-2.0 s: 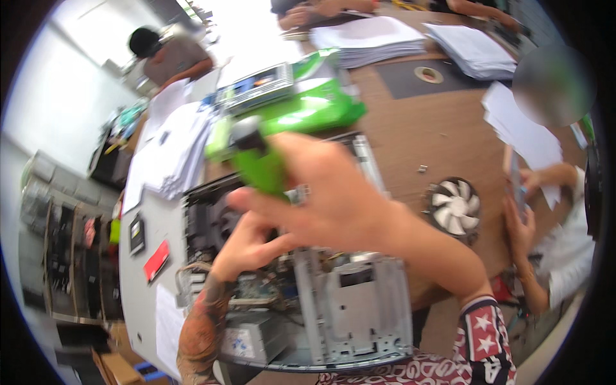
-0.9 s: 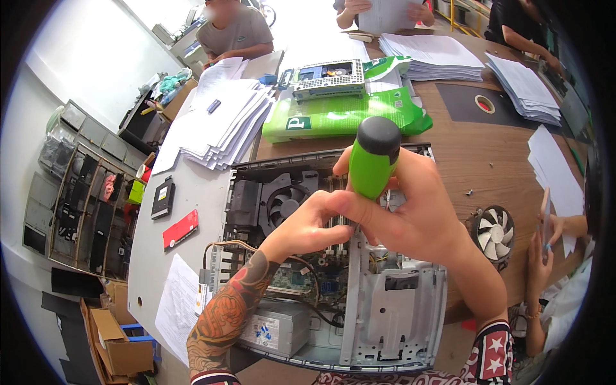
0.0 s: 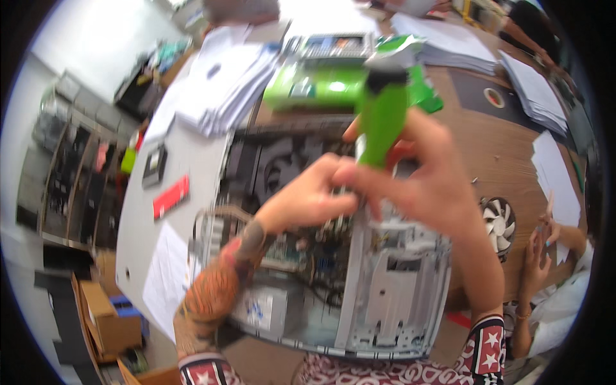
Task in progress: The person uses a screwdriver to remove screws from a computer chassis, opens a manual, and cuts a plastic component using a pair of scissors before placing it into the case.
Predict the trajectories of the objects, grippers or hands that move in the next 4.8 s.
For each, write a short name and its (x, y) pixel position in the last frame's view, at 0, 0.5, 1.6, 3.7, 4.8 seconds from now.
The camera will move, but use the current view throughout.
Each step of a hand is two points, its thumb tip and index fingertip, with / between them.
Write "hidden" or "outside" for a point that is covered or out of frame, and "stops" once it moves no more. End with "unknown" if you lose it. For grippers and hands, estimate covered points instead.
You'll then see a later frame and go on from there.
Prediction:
green-handled screwdriver: (372, 159) (439, 95) (364, 68) (497, 146) (453, 183)
left hand: (352, 204)/(375, 206) (405, 166)/(413, 149) (208, 235)/(210, 220) (202, 259)/(202, 255) (173, 269)/(172, 258)
right hand: (355, 173)/(361, 130) (442, 90)/(433, 80) (357, 74)/(364, 80) (508, 121)/(492, 119) (452, 164)/(448, 172)

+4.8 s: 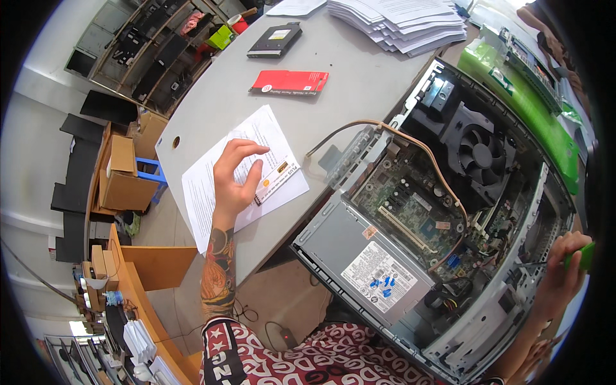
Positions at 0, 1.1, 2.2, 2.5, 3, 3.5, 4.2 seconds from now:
green-handled screwdriver: (568, 261) (566, 255) (575, 275) (567, 266) (561, 248) (563, 243) (568, 239)
folded instruction leaflet: (276, 179) (256, 148) (536, 145) (541, 146) (540, 155) (561, 175) (563, 160)
left hand: (259, 164)/(266, 151) (249, 146)/(253, 141) (541, 147)/(539, 130) (550, 147)/(547, 131) (552, 141)/(549, 134) (560, 175)/(561, 152) (547, 172)/(549, 101)
right hand: (577, 249)/(569, 250) (573, 252)/(567, 240) (566, 257)/(585, 251) (555, 250)/(573, 243) (540, 232)/(563, 227) (553, 218)/(559, 218) (553, 225)/(568, 209)

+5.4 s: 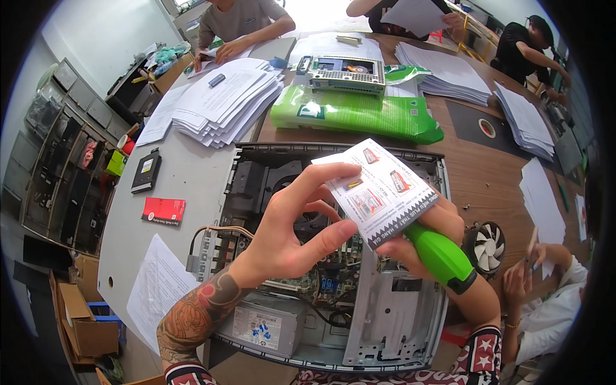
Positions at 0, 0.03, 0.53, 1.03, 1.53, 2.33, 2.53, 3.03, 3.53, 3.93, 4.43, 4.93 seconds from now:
green-handled screwdriver: (414, 233) (414, 233) (416, 234) (400, 237) (415, 219) (419, 216) (425, 218) (449, 238) (447, 230) (415, 256) (458, 219) (436, 217)
folded instruction leaflet: (377, 191) (377, 191) (376, 186) (357, 182) (340, 174) (339, 191) (360, 212) (378, 233) (386, 198) (349, 177) (346, 170) (351, 190)
right hand: (367, 256)/(378, 204) (367, 257)/(377, 203) (368, 258)/(377, 206) (371, 241)/(369, 221) (395, 220)/(397, 214) (389, 210)/(387, 197) (394, 213)/(390, 198) (415, 211)/(420, 198) (412, 214)/(420, 195) (388, 257)/(367, 232) (427, 194)/(419, 181) (399, 201)/(394, 191)

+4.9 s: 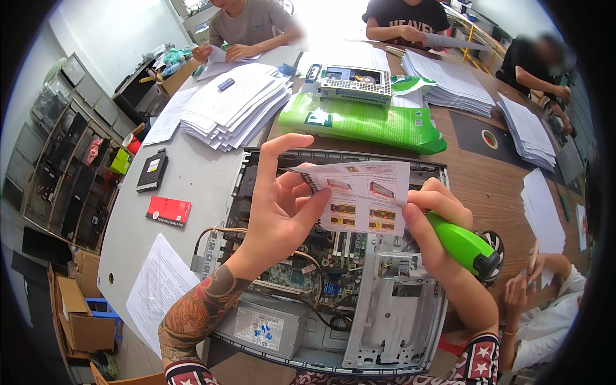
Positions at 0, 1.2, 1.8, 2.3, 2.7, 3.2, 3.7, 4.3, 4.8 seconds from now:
green-handled screwdriver: (438, 224) (422, 237) (422, 232) (446, 251) (443, 242) (443, 233) (442, 232) (465, 243) (447, 256)
folded instruction leaflet: (358, 196) (380, 215) (364, 204) (391, 245) (387, 225) (380, 217) (381, 216) (363, 178) (349, 162)
left hand: (331, 198)/(304, 136) (362, 248)/(359, 201) (340, 226)/(357, 191) (358, 250)/(375, 217) (346, 236)/(361, 215) (346, 226)/(354, 208) (346, 223)/(352, 207) (334, 194)/(339, 182) (337, 195)/(342, 184)
right hand: (403, 208)/(399, 198) (378, 241)/(395, 226) (379, 234)/(392, 218) (403, 232)/(409, 221) (409, 218)/(418, 209) (412, 208)/(419, 201) (411, 207)/(419, 201) (457, 232)/(465, 211) (426, 266)/(424, 238)

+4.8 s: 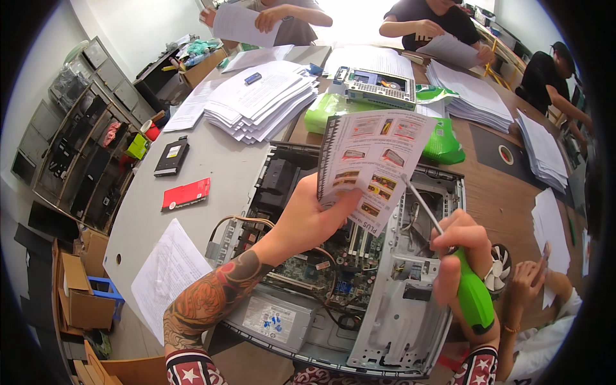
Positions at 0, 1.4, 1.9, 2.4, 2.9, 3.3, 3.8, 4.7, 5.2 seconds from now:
green-handled screwdriver: (459, 260) (438, 282) (447, 279) (442, 275) (449, 275) (455, 277) stops
folded instruction leaflet: (372, 164) (360, 157) (361, 156) (359, 165) (366, 163) (371, 162) (376, 173) stops
left hand: (358, 195)/(363, 185) (348, 174)/(358, 169) (348, 172)/(357, 168) (350, 177)/(357, 172) unknown
right hand: (439, 268)/(439, 242) (397, 314)/(418, 278) (413, 289)/(426, 272) (434, 319)/(429, 269) (446, 316)/(432, 267) (438, 323)/(430, 269) (445, 317)/(433, 267) (467, 318)/(442, 272) (462, 320)/(440, 276)

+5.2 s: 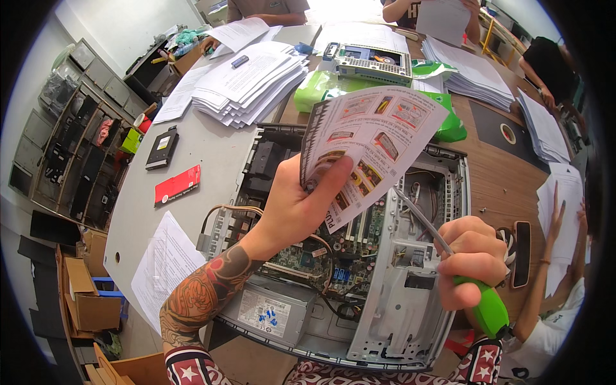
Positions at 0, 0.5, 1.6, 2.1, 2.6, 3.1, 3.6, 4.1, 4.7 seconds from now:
green-handled screwdriver: (460, 272) (458, 270) (462, 239) (458, 241) (468, 239) (439, 238) (471, 212) (476, 204) (436, 240)
folded instruction leaflet: (366, 149) (359, 152) (151, 179) (198, 192) stops
clear plastic blister pack: (163, 263) (163, 263) (163, 263) (167, 261) (146, 130) (347, 151) (360, 163) (349, 170) (324, 138)
left hand: (347, 163)/(355, 154) (342, 166)/(350, 156) (153, 194)/(146, 173) (160, 247)/(145, 240) (136, 156)/(181, 117) (332, 152)/(366, 136) (347, 177)/(368, 155) (343, 161)/(368, 146) (295, 122)/(330, 117)
right hand: (467, 318)/(443, 266) (465, 314)/(439, 263) (450, 223)/(441, 232) (451, 239)/(437, 232) (452, 259)/(455, 221) (388, 263)/(412, 227) (436, 212)/(449, 202) (465, 197)/(457, 198) (396, 229)/(415, 233)

